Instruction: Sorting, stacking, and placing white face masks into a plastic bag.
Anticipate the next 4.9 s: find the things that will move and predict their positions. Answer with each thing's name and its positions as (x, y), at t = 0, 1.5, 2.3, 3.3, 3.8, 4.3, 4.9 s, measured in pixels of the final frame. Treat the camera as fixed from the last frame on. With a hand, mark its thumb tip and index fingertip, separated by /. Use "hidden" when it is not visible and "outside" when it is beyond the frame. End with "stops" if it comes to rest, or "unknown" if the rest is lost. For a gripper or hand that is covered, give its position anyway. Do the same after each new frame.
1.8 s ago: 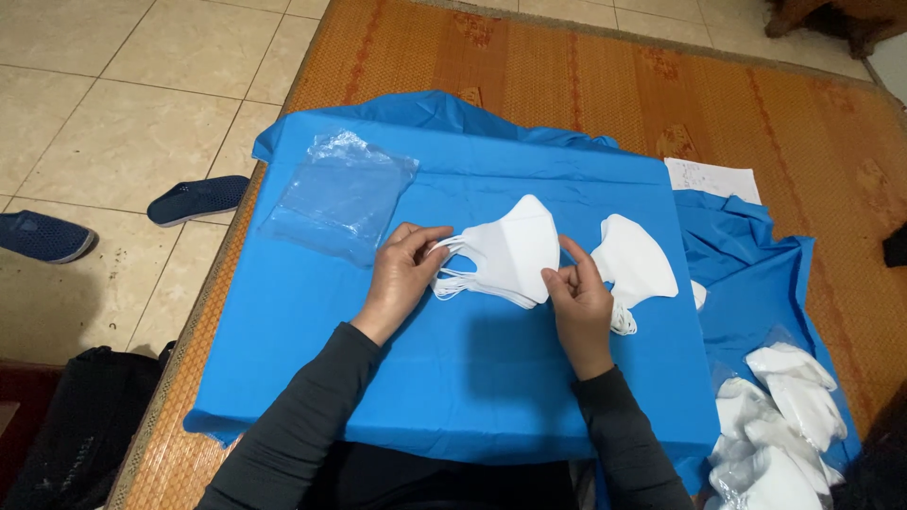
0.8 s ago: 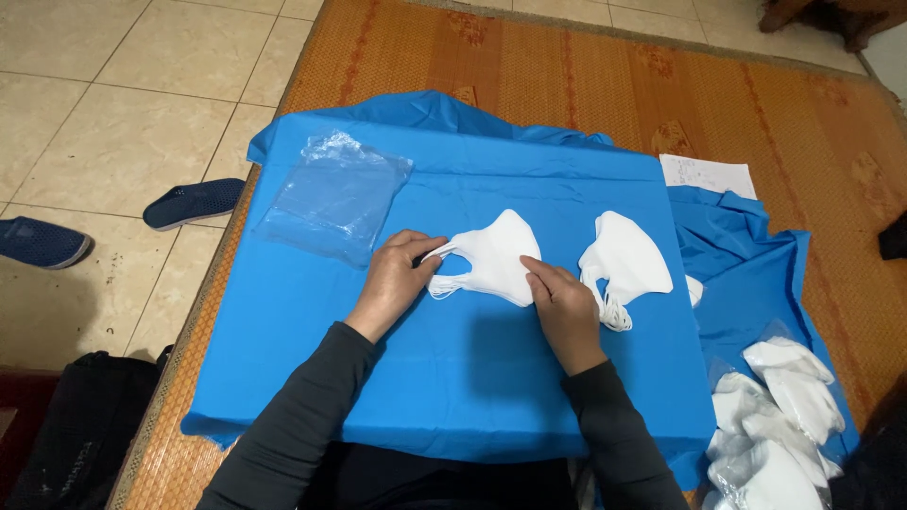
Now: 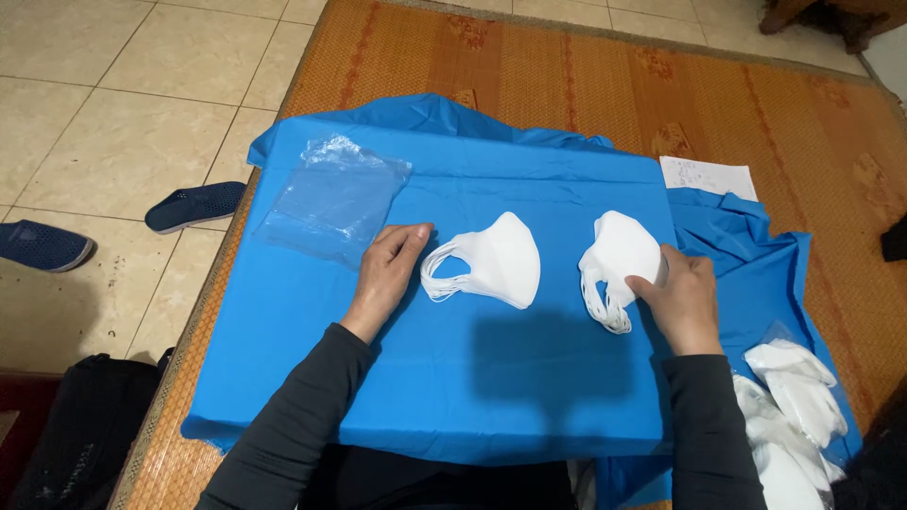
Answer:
white face mask: (625, 255) (506, 251) (499, 256) stops
white face mask: hidden (628, 256) (628, 256) (628, 256) (621, 252) (620, 252) (601, 237)
left hand: (425, 228)/(433, 229) (445, 250)/(450, 231) (440, 261)/(452, 241) (412, 221)/(429, 223) (413, 223)/(428, 225) (415, 224)/(429, 224) (440, 246)/(446, 232)
right hand: (630, 280)/(666, 249) (544, 271)/(548, 242) (534, 275)/(524, 255) (634, 276)/(672, 249) (634, 277)/(665, 245) (635, 281)/(657, 244) (643, 269)/(644, 253)

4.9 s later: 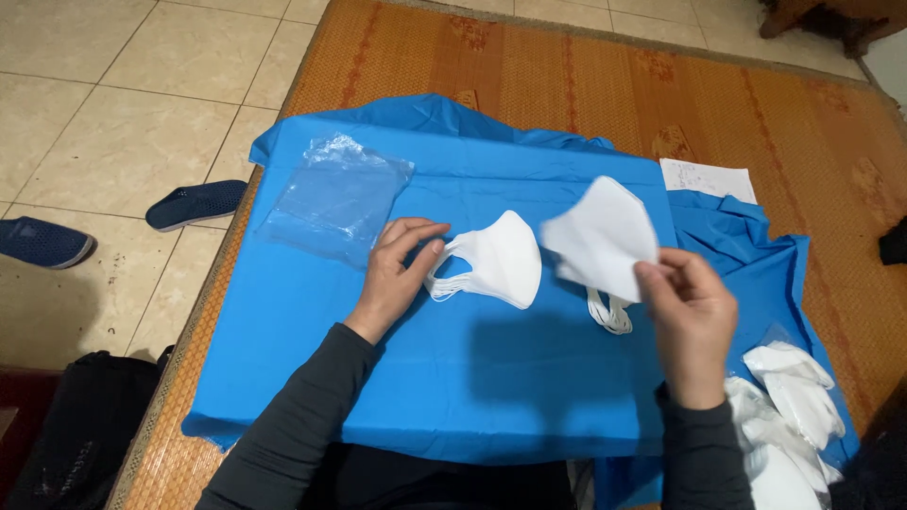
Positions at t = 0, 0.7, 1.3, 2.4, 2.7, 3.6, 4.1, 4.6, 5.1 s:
white face mask: (602, 238) (508, 249) (500, 256) (501, 260) (501, 260) hidden hidden hidden hidden
white face mask: hidden (631, 258) (631, 258) (621, 255) (621, 256) (512, 242) (501, 256) stops
left hand: (441, 246)/(447, 232) (444, 252)/(449, 231) (438, 259)/(451, 241) (410, 222)/(431, 227) (411, 223)/(429, 225) (440, 245)/(442, 219) (445, 260)/(449, 239) (439, 262)/(450, 243) (445, 254)/(439, 234)
right hand: (644, 270)/(645, 254) (544, 273)/(555, 244) (536, 275)/(527, 252) (632, 281)/(665, 250) (660, 267)/(666, 260) (553, 267)/(568, 232) (538, 275)/(539, 243) (534, 277)/(524, 257) (586, 268)/(591, 248)

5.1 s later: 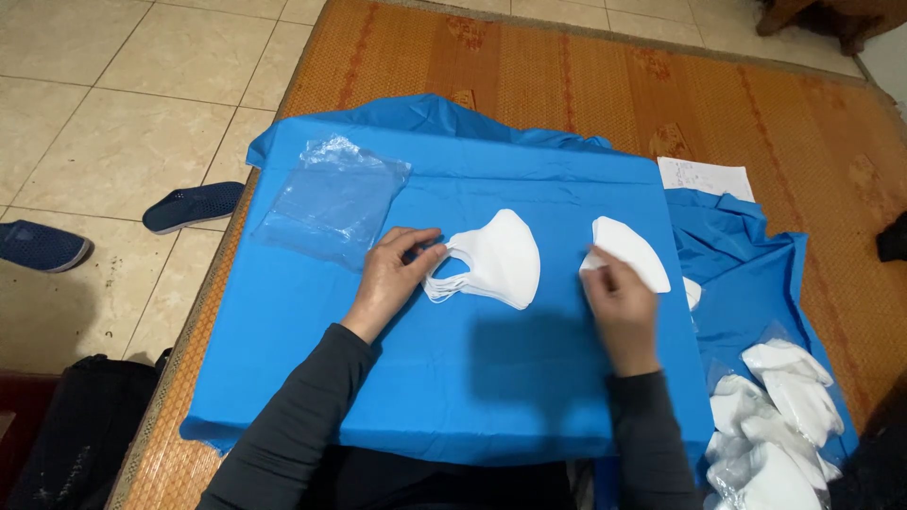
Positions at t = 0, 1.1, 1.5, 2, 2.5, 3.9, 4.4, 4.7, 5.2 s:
white face mask: (631, 251) (619, 257) (601, 237) (514, 244) (503, 255) stops
left hand: (444, 254)/(439, 234) (428, 236)/(432, 229) (435, 242)/(442, 224) (436, 244)/(436, 211) (444, 257)/(448, 235) (425, 229)/(432, 225) (421, 227)/(431, 226) (424, 229)/(432, 226) (428, 231)/(433, 226)
right hand: (586, 268)/(590, 248) (637, 283)/(662, 260) (634, 263)/(655, 243) (549, 271)/(569, 237) (535, 278)/(540, 250) (631, 280)/(658, 244) (632, 283)/(668, 247) (631, 285)/(663, 245) (632, 284)/(658, 252)

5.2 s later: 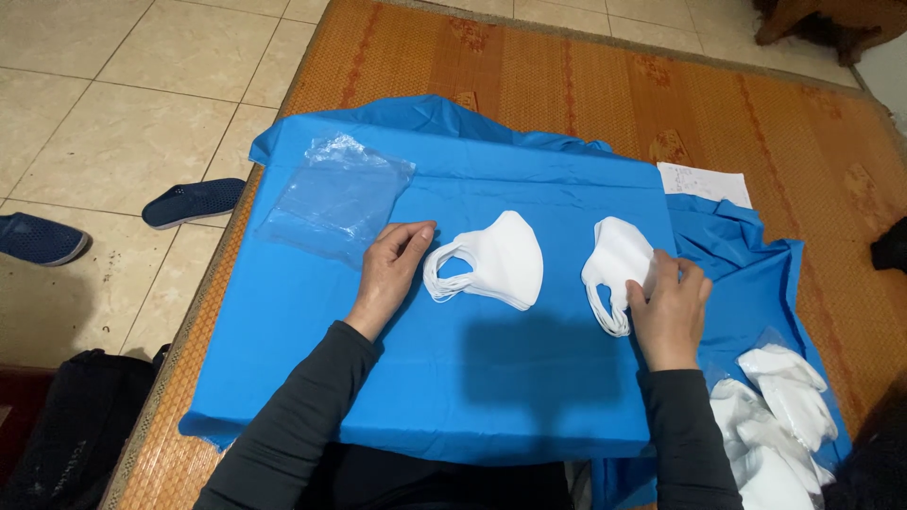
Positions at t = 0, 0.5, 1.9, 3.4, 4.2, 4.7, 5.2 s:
white face mask: (619, 256) (553, 252) (501, 256) (505, 258) hidden hidden hidden
white face mask: hidden (630, 254) (630, 254) (620, 256) (519, 237) (507, 253) (503, 256)
left hand: (429, 231)/(434, 225) (453, 264)/(464, 216) (440, 259)/(454, 238) (442, 237)/(439, 225) (462, 264)/(456, 214) (443, 252)/(451, 231) (443, 260)/(454, 239)
right hand: (632, 284)/(659, 252) (597, 275)/(600, 258) (535, 274)/(523, 254) (635, 283)/(658, 246) (563, 261)/(578, 220) (545, 270)/(555, 241) (539, 271)/(529, 250)

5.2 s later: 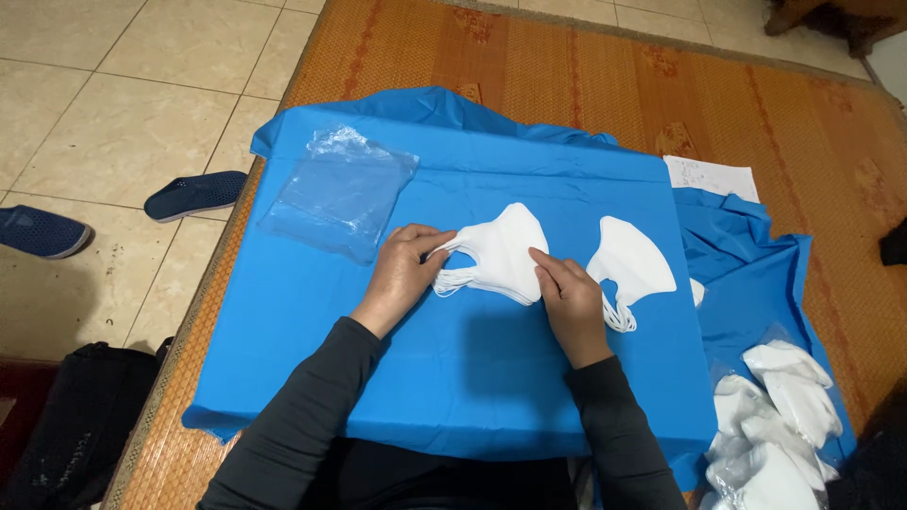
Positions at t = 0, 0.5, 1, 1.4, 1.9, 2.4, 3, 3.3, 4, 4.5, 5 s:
white face mask: (632, 258) (632, 258) (632, 258) (626, 253) (607, 243) (518, 240) (507, 251) stops
left hand: (445, 256)/(457, 235) (459, 253)/(448, 224) (440, 227)/(442, 220) (441, 226)/(442, 220) (451, 241)/(457, 223) (443, 234)/(448, 209) (452, 257)/(458, 232) (442, 252)/(454, 235) (444, 230)/(440, 222) stops
right hand: (542, 268)/(532, 247) (607, 256)/(611, 233) (642, 276)/(672, 242) (640, 275)/(666, 242) (648, 255)/(650, 241) (562, 261)/(572, 225) (542, 266)/(534, 242) (541, 269)/(528, 247) (636, 273)/(668, 237) (634, 279)/(666, 242) (640, 276)/(657, 249)

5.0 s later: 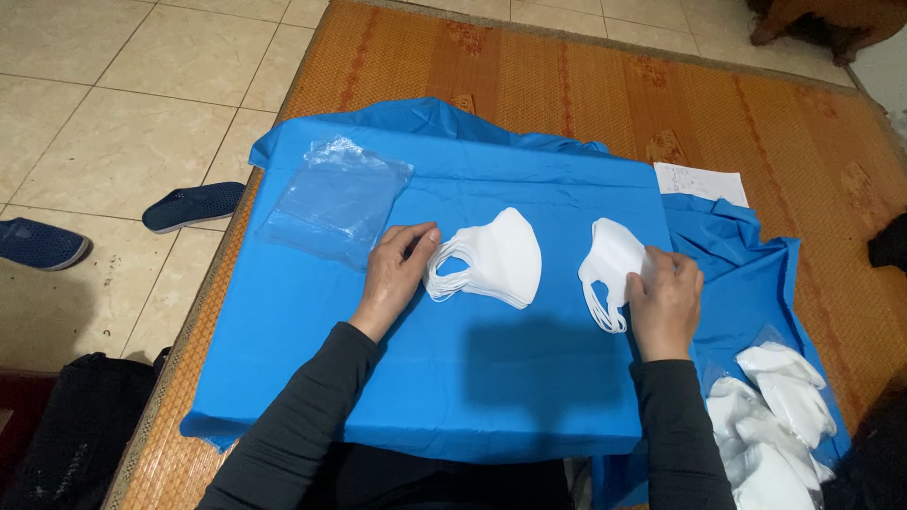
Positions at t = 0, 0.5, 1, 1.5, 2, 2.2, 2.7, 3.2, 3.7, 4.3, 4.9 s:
white face mask: (614, 255) (537, 250) (505, 249) (498, 254) (503, 256) (503, 256) (503, 256) (503, 256) hidden hidden hidden
white face mask: hidden (618, 253) (618, 253) (618, 253) (618, 253) (618, 253) (617, 252) (622, 263) (519, 245) (505, 256) (505, 257)
left hand: (437, 234)/(434, 228) (451, 271)/(459, 212) (445, 247)/(453, 225) (441, 259)/(453, 230) (448, 261)/(449, 231) (452, 251)/(445, 226) (449, 246)/(445, 229) (454, 249)/(445, 223) (461, 277)/(456, 212) (459, 260)/(453, 230) (443, 259)/(454, 238)
right hand: (635, 277)/(652, 250) (589, 269)/(595, 247) (543, 267)/(556, 232) (534, 270)/(524, 250) (558, 262)/(561, 238) (608, 267)/(625, 238) (621, 276)/(649, 240) (646, 271)/(649, 262) (556, 263)/(553, 234) (540, 266)/(533, 240) (540, 272)/(525, 251)

